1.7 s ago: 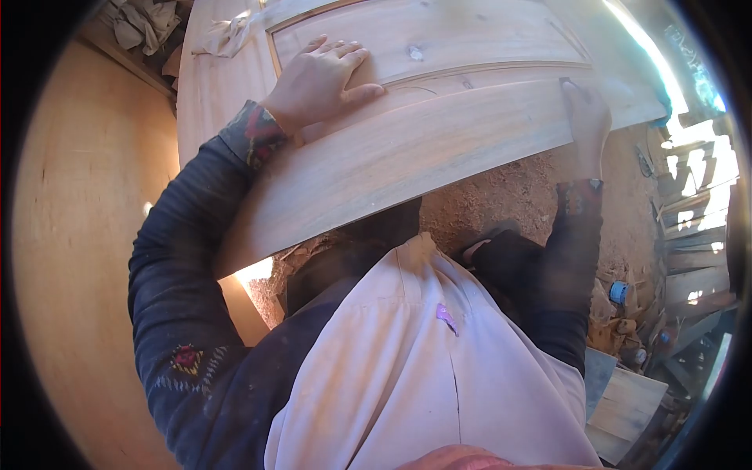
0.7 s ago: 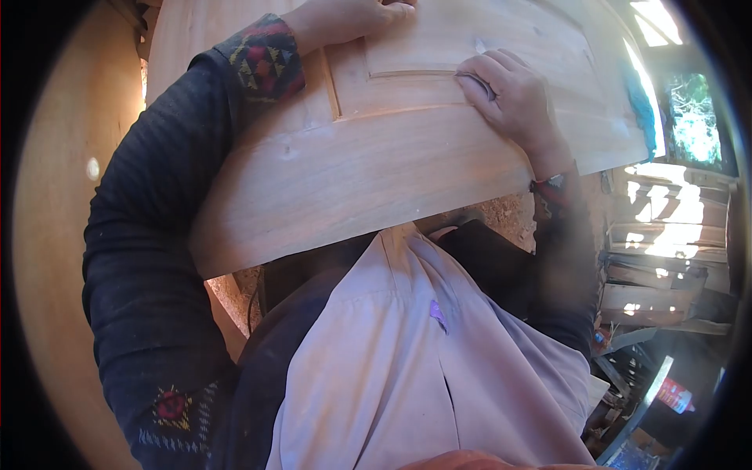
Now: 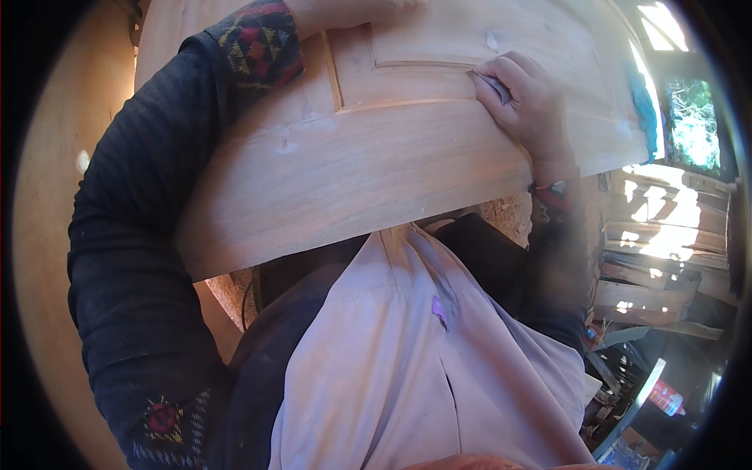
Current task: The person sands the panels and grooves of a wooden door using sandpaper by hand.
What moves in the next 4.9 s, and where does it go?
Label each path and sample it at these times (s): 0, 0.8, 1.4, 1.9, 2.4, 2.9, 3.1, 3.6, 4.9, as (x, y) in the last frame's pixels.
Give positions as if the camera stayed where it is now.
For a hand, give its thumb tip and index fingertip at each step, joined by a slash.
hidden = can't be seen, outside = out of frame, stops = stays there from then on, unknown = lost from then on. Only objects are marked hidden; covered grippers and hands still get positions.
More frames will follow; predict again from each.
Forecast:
folded piece of sandpaper: (495, 86) (483, 80) (490, 75) (499, 108) (520, 75) (471, 70) (450, 72) (441, 69) (484, 73)
right hand: (483, 75)/(486, 73) (472, 67)/(482, 69) (477, 66)/(486, 64) (486, 65)/(492, 79) (507, 68)/(511, 67) (453, 63)/(464, 59) (433, 67)/(452, 63) (428, 68)/(446, 58) (473, 70)/(488, 65)

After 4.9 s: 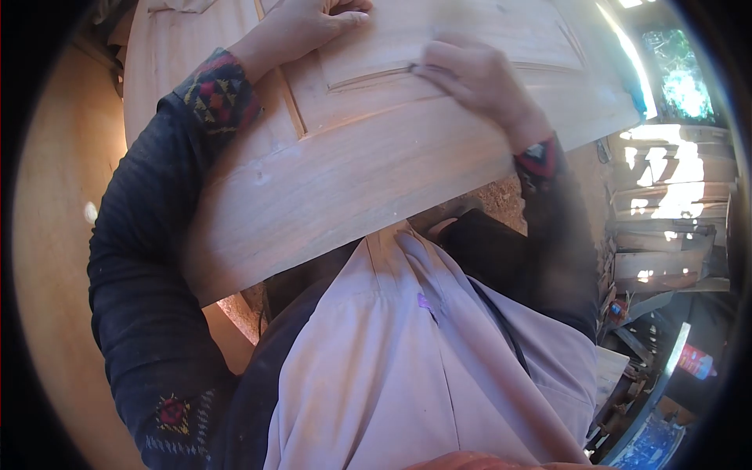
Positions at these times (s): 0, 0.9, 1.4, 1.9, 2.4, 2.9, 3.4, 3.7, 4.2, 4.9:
folded piece of sandpaper: (430, 70) (465, 66) (415, 75) (396, 74) (442, 68) (445, 69) (536, 62) (524, 65) stops
left hand: (362, 19)/(363, 13) (365, 18)/(369, 9) (362, 19)/(366, 9) (364, 19)/(366, 7) (359, 20)/(361, 8) (364, 20)/(368, 8) (360, 10)/outside (358, 6)/outside outside outside
right hand: (419, 70)/(433, 62) (451, 70)/(462, 64) (408, 74)/(419, 66) (391, 72)/(402, 62) (429, 73)/(435, 65) (440, 73)/(450, 66) (524, 59)/(531, 62) (515, 60)/(523, 59) stops

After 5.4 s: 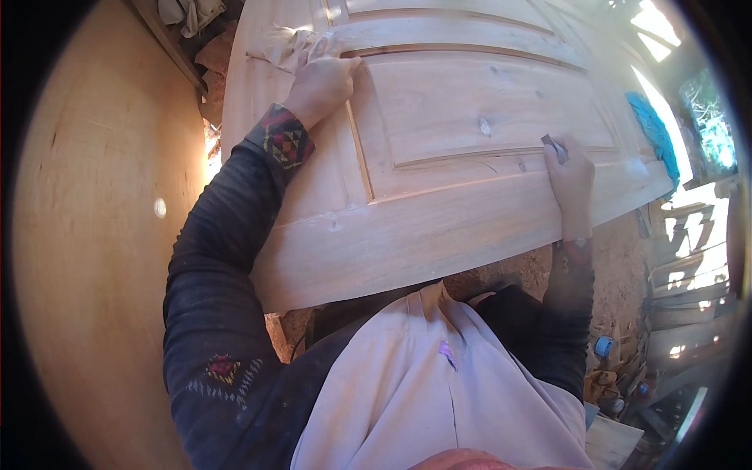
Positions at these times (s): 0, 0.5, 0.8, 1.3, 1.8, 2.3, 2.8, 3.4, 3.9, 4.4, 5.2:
folded piece of sandpaper: (555, 148) (502, 122) (387, 97) (378, 87) (370, 83) (371, 99) (359, 105) (355, 94) (360, 115) (360, 114) (389, 142)
left hand: (343, 71)/(357, 59) (334, 57)/(325, 31) (334, 60)/(320, 44) (336, 63)/(321, 40) (324, 67)/(319, 52) (328, 68)/(324, 57) (329, 64)/(325, 53) (329, 58)/(327, 51) (323, 54)/(323, 42) (327, 57)/(327, 44) (328, 61)/(328, 46)
right hand: (550, 144)/(554, 139) (484, 95)/(504, 101) (367, 76)/(384, 72) (361, 62)/(377, 56) (363, 53)/(370, 57) (353, 75)/(366, 72) (347, 81)/(359, 76) (345, 72)/(355, 70) (349, 86)/(354, 81) (350, 83)/(356, 79) (353, 108)/(359, 103)

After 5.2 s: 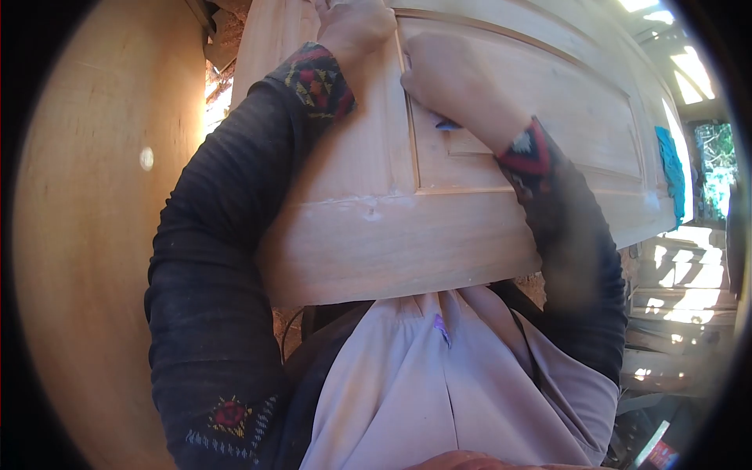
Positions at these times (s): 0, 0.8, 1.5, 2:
folded piece of sandpaper: (444, 123) (508, 81) (512, 80) (419, 47)
left hand: (385, 13)/outside (413, 37)/(401, 23) outside (375, 0)/outside
right hand: (411, 75)/(416, 71) (503, 33)/(510, 40) (510, 25)/(511, 39) (414, 36)/(428, 37)

